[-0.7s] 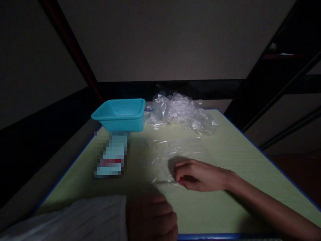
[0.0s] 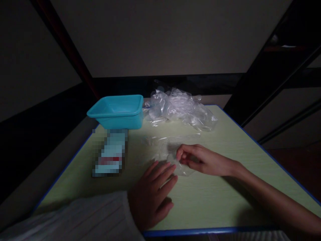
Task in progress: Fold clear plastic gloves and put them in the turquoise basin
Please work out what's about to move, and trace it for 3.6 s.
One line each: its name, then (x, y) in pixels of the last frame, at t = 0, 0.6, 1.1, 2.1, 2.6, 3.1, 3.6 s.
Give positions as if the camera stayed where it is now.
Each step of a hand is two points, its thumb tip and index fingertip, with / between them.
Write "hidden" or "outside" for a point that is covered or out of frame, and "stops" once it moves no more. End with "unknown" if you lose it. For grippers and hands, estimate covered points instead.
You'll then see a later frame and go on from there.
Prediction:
left hand: (168, 200)/(178, 180) (176, 213)/(184, 180) (172, 206)/(180, 175) (165, 194)/(175, 176) (159, 178)/(169, 164) (146, 152)/(152, 138) (144, 151)/(152, 141)
right hand: (185, 163)/(178, 163) (179, 154)/(171, 145) (178, 155)/(176, 158) (187, 142)/(179, 133) (192, 140)/(184, 137) (194, 146)/(188, 150) (198, 151)/(183, 153)

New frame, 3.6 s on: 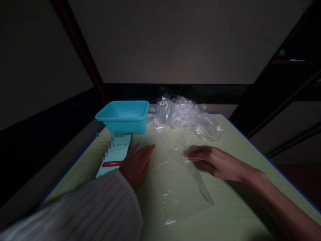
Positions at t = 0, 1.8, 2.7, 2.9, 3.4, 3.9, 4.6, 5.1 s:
clear plastic glove: (178, 173) (176, 168) (178, 168) (177, 168) (177, 168) (177, 165) (179, 159) (178, 160)
left hand: (147, 157)/(156, 148) (152, 165)/(161, 160) (160, 166)/(162, 169) (160, 165)/(162, 168) (159, 166)/(162, 169) (160, 171)/(163, 173) (159, 163)/(159, 165) (157, 164)/(160, 154)
right hand: (202, 162)/(186, 162) (206, 209)/(196, 208) (219, 191)/(204, 173) (210, 179)/(195, 168) (197, 174)/(186, 169) (202, 176)/(191, 174) (195, 160)/(199, 174) (194, 158)/(190, 159)

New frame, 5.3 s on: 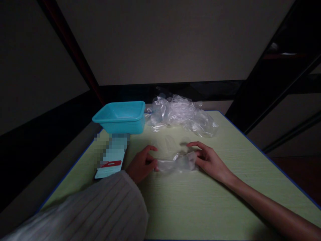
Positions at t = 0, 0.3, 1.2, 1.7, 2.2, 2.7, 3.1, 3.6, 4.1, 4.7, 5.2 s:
left hand: (155, 163)/(158, 153) (156, 163)/(158, 153) (156, 163)/(158, 153) (155, 163)/(158, 154) (156, 163)/(158, 154) (156, 163)/(158, 154) (156, 163)/(155, 157) (156, 164)/(156, 156) (157, 166)/(156, 155) (157, 169)/(158, 157) (170, 197)/(172, 162)
right hand: (189, 158)/(185, 148) (188, 158)/(186, 152) (186, 160)/(180, 150) (185, 160)/(182, 158) (189, 160)/(187, 148) (190, 152)/(193, 148) (191, 156)/(193, 154) (190, 155)/(189, 149) (189, 153)/(190, 152) (191, 152)/(187, 150) (181, 186)/(174, 155)

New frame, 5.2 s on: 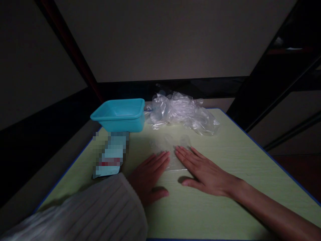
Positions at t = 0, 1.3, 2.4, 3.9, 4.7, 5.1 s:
clear plastic glove: (173, 154) (172, 152) (174, 154) (178, 184) (171, 159) (172, 161)
left hand: (169, 195)/(172, 161) (169, 212)/(175, 170) (161, 177)/(168, 164) (157, 153)/(151, 148) (153, 159)/(155, 153) (152, 161)/(158, 157)
right hand: (181, 185)/(174, 153) (192, 211)/(173, 167) (192, 165)/(186, 168) (193, 165)/(194, 167) (192, 170)/(185, 170) (191, 165)/(181, 157)

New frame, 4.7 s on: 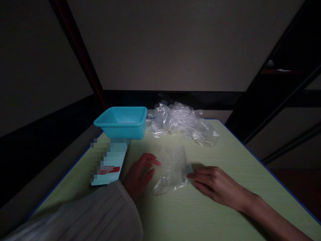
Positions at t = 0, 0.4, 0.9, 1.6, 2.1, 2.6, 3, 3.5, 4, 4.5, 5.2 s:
clear plastic glove: (172, 170) (172, 171) (173, 172) (173, 175) (175, 179) (176, 178) (176, 170) (176, 164) stops
left hand: (153, 169)/(155, 163) (152, 170)/(158, 167) (150, 171)/(158, 165) (150, 174)/(158, 171) (146, 175)/(155, 169) (149, 183)/(156, 173) (145, 179)/(153, 163) (153, 174)/(153, 159) (153, 172)/(154, 158) (154, 172)/(154, 157) (171, 206)/(177, 173)
right hand: (193, 183)/(185, 182) (192, 177)/(181, 168) (192, 180)/(181, 173) (197, 185)/(183, 179) (200, 185)/(189, 184) (200, 184)/(193, 188) (194, 168)/(203, 180) (191, 162)/(192, 165) (193, 162)/(191, 153) (194, 166)/(188, 157) (180, 190)/(176, 161)

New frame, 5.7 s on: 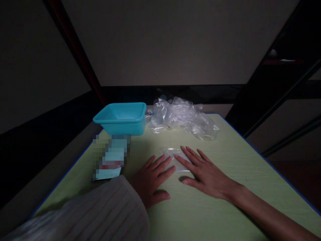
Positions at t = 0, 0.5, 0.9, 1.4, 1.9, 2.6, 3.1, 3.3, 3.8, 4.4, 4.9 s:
clear plastic glove: (179, 159) (179, 160) (180, 161) (176, 163) (172, 163) stops
left hand: (171, 199)/(177, 169) (164, 189)/(175, 183) (160, 180)/(171, 174) (153, 168)/(158, 154) (167, 212)/(177, 181) (164, 212)/(176, 177) (163, 176)/(166, 156) (160, 167)/(162, 152) (164, 187)/(171, 179) (168, 196)/(174, 186) (167, 198)/(173, 185)
right hand: (182, 182)/(175, 157) (198, 150)/(191, 150) (199, 151)/(193, 151) (194, 168)/(192, 172) (192, 190)/(176, 181) (191, 190)/(178, 186) (190, 189)/(178, 186) (190, 189)/(178, 186) (192, 181)/(185, 181) (192, 178)/(188, 177) (193, 178)/(191, 179)

